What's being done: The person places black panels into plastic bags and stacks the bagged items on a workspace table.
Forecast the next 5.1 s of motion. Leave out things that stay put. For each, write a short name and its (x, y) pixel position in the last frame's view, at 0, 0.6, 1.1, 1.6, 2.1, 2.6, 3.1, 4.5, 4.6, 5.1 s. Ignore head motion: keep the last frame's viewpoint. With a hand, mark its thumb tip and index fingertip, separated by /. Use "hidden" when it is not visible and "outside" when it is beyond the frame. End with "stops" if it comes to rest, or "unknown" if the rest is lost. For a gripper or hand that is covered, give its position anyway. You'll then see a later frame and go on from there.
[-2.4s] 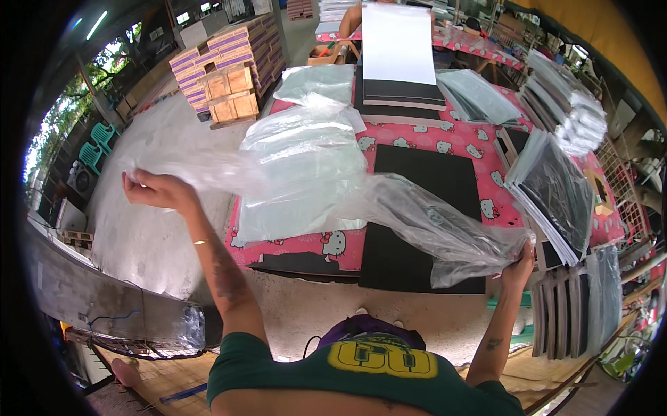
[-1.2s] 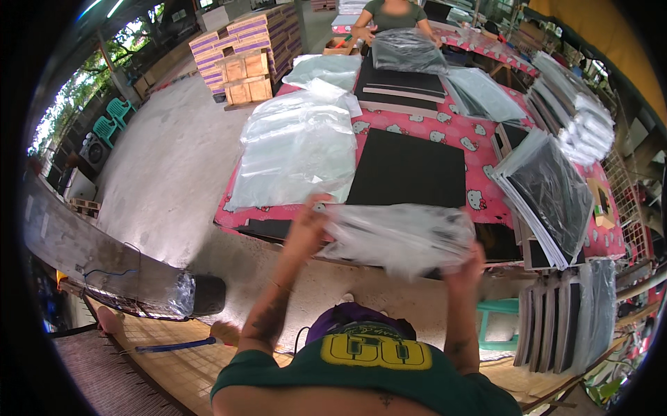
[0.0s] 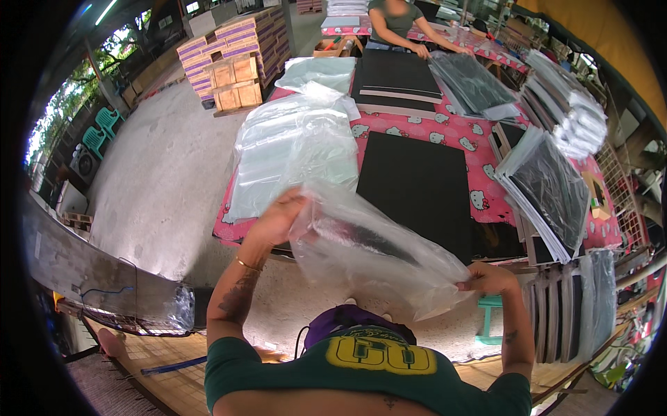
clear plastic bag: (375, 255) (418, 276) (424, 280) (500, 167) (448, 112) (466, 111) (585, 145) (574, 177) stops
black and white panel: (415, 196) (415, 196) (415, 196) (435, 190) (435, 130) (445, 126) (564, 151) (574, 177) stops
clear plastic bag: hidden hidden hidden hidden hidden hidden hidden (341, 198) (359, 218) (375, 218)
left hand: (309, 217)/(323, 209) (323, 258)/(331, 253) (336, 266)/(335, 256) (286, 138)/(299, 116) (350, 151)/(347, 140) (367, 176)/(366, 175) (485, 153)/(484, 157) (370, 210)/(369, 206) (363, 202)/(360, 201) (403, 229)/(399, 226)
right hand: (465, 281)/(458, 275) (480, 290)/(473, 278) (466, 293)/(472, 275) (571, 220)/(563, 194) (495, 187)/(493, 181) (483, 208)/(484, 202) (564, 228)/(560, 228) (391, 218)/(380, 216) (400, 218)/(394, 216) (420, 237)/(412, 233)

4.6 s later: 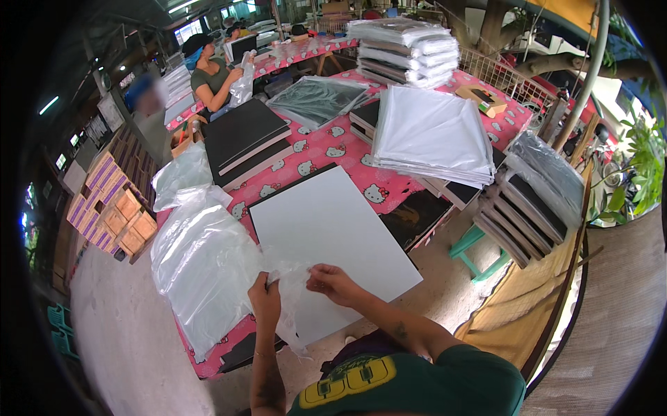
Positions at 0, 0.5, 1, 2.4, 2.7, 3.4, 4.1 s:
clear plastic bag: (283, 294) (294, 289) (325, 288) (352, 307) (336, 322) (373, 321) (336, 252)
left hand: (277, 280)/(274, 280) (323, 278)/(319, 277) (281, 275)/(280, 278) (249, 284)/(268, 291) (274, 316)/(286, 315) (299, 348)/(290, 336) (193, 309)/(189, 282)
right hand: (315, 269)/(310, 270) (343, 274)/(335, 274) (381, 248)/(372, 251) (426, 278)/(419, 282) (430, 316)/(409, 310) (426, 286)/(416, 270) (462, 179)/(442, 157)

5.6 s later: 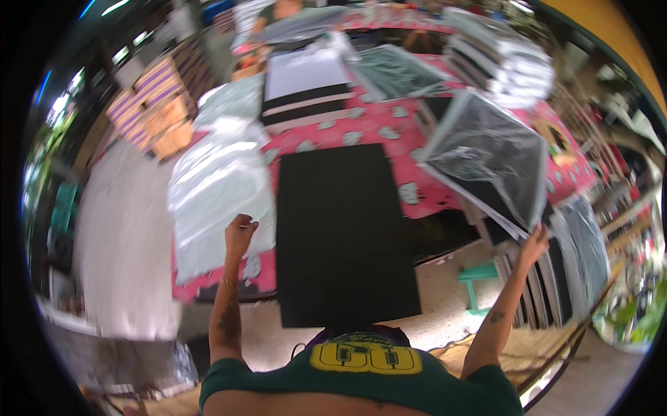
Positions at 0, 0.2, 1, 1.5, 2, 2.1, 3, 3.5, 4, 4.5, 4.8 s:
clear plastic bag: hidden (220, 207) (232, 252) (322, 267) (319, 256) (316, 259) (323, 295) (329, 287) (357, 239) (345, 308) (382, 303)
left hand: (258, 224)/(251, 219) (229, 241)/(226, 240) (266, 267)/(269, 259) (110, 219)/(106, 212) (248, 228)/(254, 230) (184, 230)/(188, 231) (309, 276)/(308, 278) (229, 263)/(216, 242) (266, 246)/(261, 241) (222, 293)/(250, 292) (278, 318)/(284, 303)
right hand: (535, 224)/(538, 226) (464, 218)/(466, 212) (278, 260)/(271, 260) (474, 255)/(462, 243) (396, 257)/(379, 252) (458, 269)/(441, 255) (352, 290)/(358, 290) (400, 306)/(394, 286) (454, 254)/(463, 250) (438, 302)/(433, 288) (479, 264)/(465, 258)

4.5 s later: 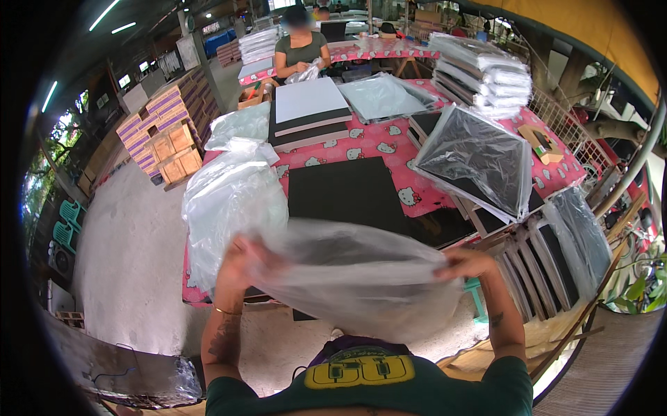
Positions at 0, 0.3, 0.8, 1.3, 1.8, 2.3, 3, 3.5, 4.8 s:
clear plastic bag: (354, 276) (387, 271) (343, 286) (357, 316) (359, 313) (346, 131) (414, 123) (455, 147) (477, 161)
black and white panel: (347, 218) (347, 218) (347, 218) (347, 218) (347, 218) (348, 145) (413, 124) (454, 148) (477, 161)
left hand: (247, 252)/(271, 257) (295, 281)/(299, 276) (255, 261)/(272, 264) (284, 313)/(283, 304) (294, 322)/(285, 305) (247, 159)/(249, 152) (350, 154)/(351, 154) (395, 139)/(397, 141) (266, 230)/(267, 226)
right hand: (439, 276)/(433, 268) (471, 237)/(457, 234) (435, 293)/(426, 292) (434, 313)/(428, 302) (434, 307)/(435, 293) (453, 148)/(441, 141) (458, 193)/(461, 192) (499, 196)/(507, 184) (313, 284)/(314, 257)

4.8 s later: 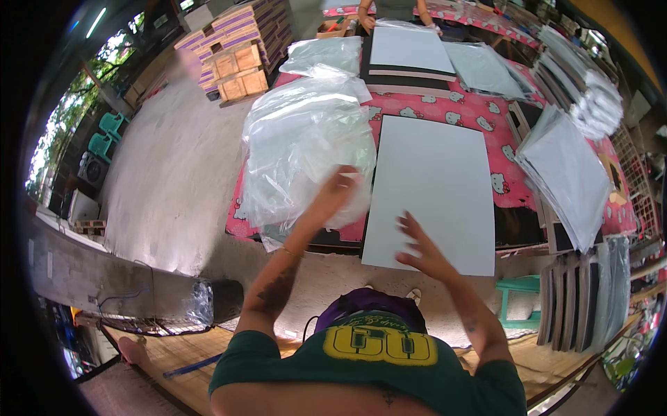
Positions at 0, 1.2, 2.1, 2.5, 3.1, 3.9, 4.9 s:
clear plastic bag: (323, 177) (426, 213) (436, 248) (447, 225) (420, 233) (417, 263) (426, 287)
left hand: (357, 178)/(355, 173) (379, 165)/(377, 166) (342, 227)/(337, 212) (400, 197)/(389, 183) (285, 142)/(320, 127) (334, 196)/(340, 210) (352, 278)/(356, 260)
right hand: (398, 255)/(402, 222) (489, 210)/(474, 199) (524, 235)/(511, 204) (509, 231)/(515, 235) (490, 303)/(481, 293) (498, 305)/(486, 296) (491, 289)/(495, 270)

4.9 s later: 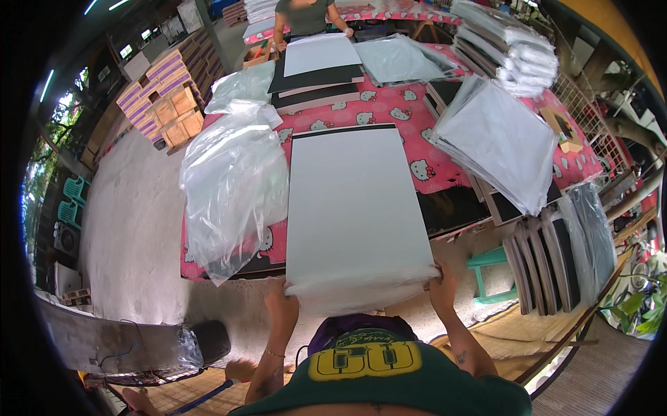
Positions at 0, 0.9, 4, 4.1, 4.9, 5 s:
clear plastic bag: (360, 291) (326, 77) (489, 135) stops
black and white panel: (354, 208) (333, 90) (489, 135) stops
clear plastic bag: hidden hidden (299, 84) (299, 84) (250, 203) (253, 197)
left hand: (286, 294)/(286, 278) (242, 135)/(248, 128) (346, 236)/(366, 102) (263, 162)/(235, 90) (240, 218)/(235, 224) (242, 213)/(235, 216)
right hand: (435, 280)/(435, 259) (447, 116)/(439, 109) unknown

